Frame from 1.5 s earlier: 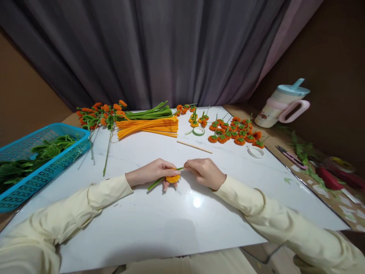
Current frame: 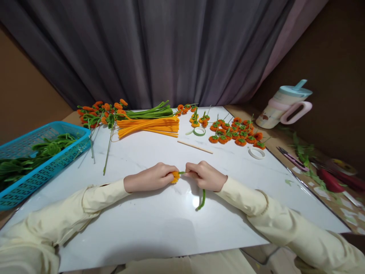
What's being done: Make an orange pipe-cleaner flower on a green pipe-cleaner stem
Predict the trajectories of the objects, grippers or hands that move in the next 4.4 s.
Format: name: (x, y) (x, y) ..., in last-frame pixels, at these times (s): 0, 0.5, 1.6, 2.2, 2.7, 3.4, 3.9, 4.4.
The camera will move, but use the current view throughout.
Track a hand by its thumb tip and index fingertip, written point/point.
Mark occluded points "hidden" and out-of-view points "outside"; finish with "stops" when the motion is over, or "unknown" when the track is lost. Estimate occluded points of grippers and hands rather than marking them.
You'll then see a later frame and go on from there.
left hand: (174, 175)/(175, 183) (174, 175)/(177, 179) (176, 170)/(174, 175) (176, 172)/(172, 176) (175, 170)/(171, 175) (173, 168)/(170, 173) (174, 170)/(171, 176) (176, 170)/(172, 177)
right hand: (189, 175)/(190, 178) (186, 174)/(190, 177) (180, 172)/(180, 168) (180, 173)/(179, 169) (181, 172)/(179, 168) (182, 171)/(181, 167) (180, 173)/(177, 169) (182, 172)/(179, 171)

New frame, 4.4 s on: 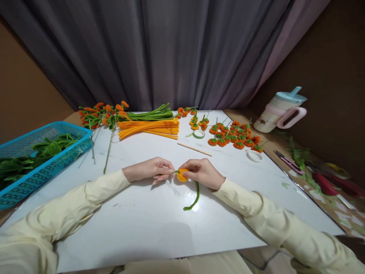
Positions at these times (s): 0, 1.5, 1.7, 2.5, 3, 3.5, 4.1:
orange pipe-cleaner flower with green stem: (182, 175) (175, 170) (176, 169) (177, 176) (177, 168) stops
left hand: (176, 171)/(172, 178) (180, 168)/(179, 169) (180, 167)/(178, 167) (182, 171)/(181, 170) (181, 165)/(180, 163) (180, 166)/(179, 163) (182, 166)/(180, 166)
right hand: (182, 174)/(179, 172) (183, 168)/(185, 168) (182, 170)/(184, 172) (182, 178)/(182, 179) (185, 165)/(184, 165) (186, 167)/(181, 168) (188, 169)/(181, 173)

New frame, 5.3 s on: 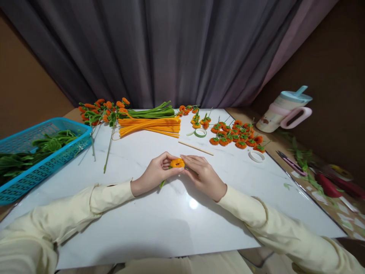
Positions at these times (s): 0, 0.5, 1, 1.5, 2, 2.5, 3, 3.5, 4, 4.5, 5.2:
orange pipe-cleaner flower with green stem: (177, 163) (181, 166) (180, 169) (181, 171) (181, 172) (179, 166) stops
left hand: (183, 170)/(178, 162) (181, 168)/(181, 162) (182, 169)/(180, 166) (184, 171)/(180, 169) (184, 171)/(180, 169) (181, 171)/(182, 169) (183, 167)/(181, 165) (182, 169)/(186, 174) (183, 168)/(183, 176) (183, 167)/(182, 169) (183, 167)/(181, 169)
right hand: (183, 170)/(177, 158) (184, 174)/(180, 163) (185, 170)/(185, 173) (180, 180)/(178, 166) (183, 178)/(179, 168) (187, 169)/(183, 164) (188, 164)/(184, 165) (189, 164)/(185, 165) (187, 167)/(183, 169) (188, 167)/(184, 170) (188, 168)/(184, 173)

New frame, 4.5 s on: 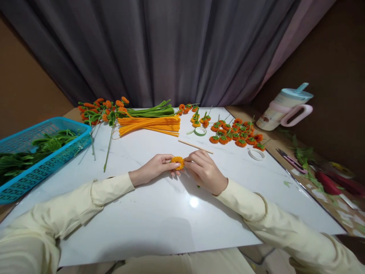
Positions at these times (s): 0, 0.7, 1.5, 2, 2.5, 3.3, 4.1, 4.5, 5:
orange pipe-cleaner flower with green stem: (177, 163) (177, 163) (177, 160) (178, 163) (179, 164) (182, 161) (185, 165) (185, 165) (185, 170)
right hand: (187, 165)/(183, 168) (188, 166)/(183, 171) (188, 162)/(184, 161) (188, 162)/(183, 163) (191, 162)/(185, 166) (190, 160)/(186, 153) (181, 169)/(181, 165) (182, 170)/(182, 167) (181, 175)/(184, 171)

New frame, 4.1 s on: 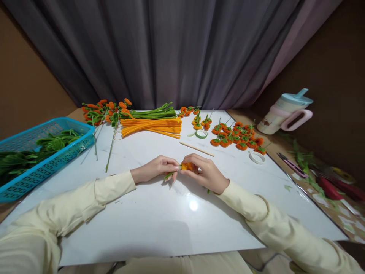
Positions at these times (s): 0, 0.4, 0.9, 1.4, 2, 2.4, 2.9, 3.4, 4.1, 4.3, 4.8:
orange pipe-cleaner flower with green stem: (187, 167) (187, 167) (186, 172) (188, 168) (178, 162) (179, 168) (179, 168) (180, 167) (180, 167) (181, 167) (181, 164)
left hand: (181, 168)/(180, 175) (182, 168)/(179, 174) (183, 173)/(181, 175) (184, 165)/(180, 173) (179, 160)/(184, 160) (182, 164)/(188, 164) (182, 161)/(188, 163) (183, 162)/(187, 169) (184, 163)/(188, 168) (183, 164)/(188, 171) (185, 168)/(180, 168)
right hand: (183, 171)/(182, 167) (184, 172)/(184, 169) (183, 177)/(186, 172) (188, 174)/(187, 168) (183, 170)/(180, 166) (185, 170)/(180, 162) (186, 169)/(182, 170) (189, 165)/(185, 170) (186, 168)/(183, 171) stops

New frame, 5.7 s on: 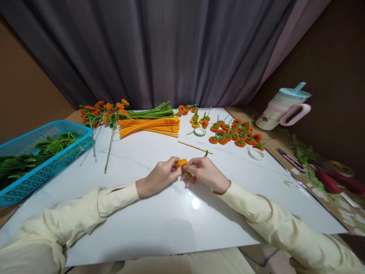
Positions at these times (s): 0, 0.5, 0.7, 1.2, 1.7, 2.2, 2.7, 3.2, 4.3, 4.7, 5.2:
orange pipe-cleaner flower with green stem: (181, 164) (182, 162) (180, 161) (177, 158) (180, 165) (181, 170) (177, 167) (176, 157) (181, 169) stops
left hand: (179, 168)/(180, 165) (181, 165)/(181, 163) (183, 162)/(180, 162) (180, 159)/(180, 158) (183, 165)/(186, 166) (184, 171)/(186, 173) (178, 167)/(182, 168) (178, 165)/(182, 149) (181, 174)/(189, 167) (180, 175)/(189, 166) (183, 167)/(187, 171)
right hand: (184, 167)/(184, 172) (183, 162)/(185, 173) (192, 158)/(192, 161) (187, 162)/(183, 165) (185, 162)/(184, 165) (184, 166)/(184, 166) (178, 167)/(181, 164) (180, 160)/(182, 154) (189, 170)/(188, 176) (194, 172)/(188, 180) (191, 171)/(189, 177)

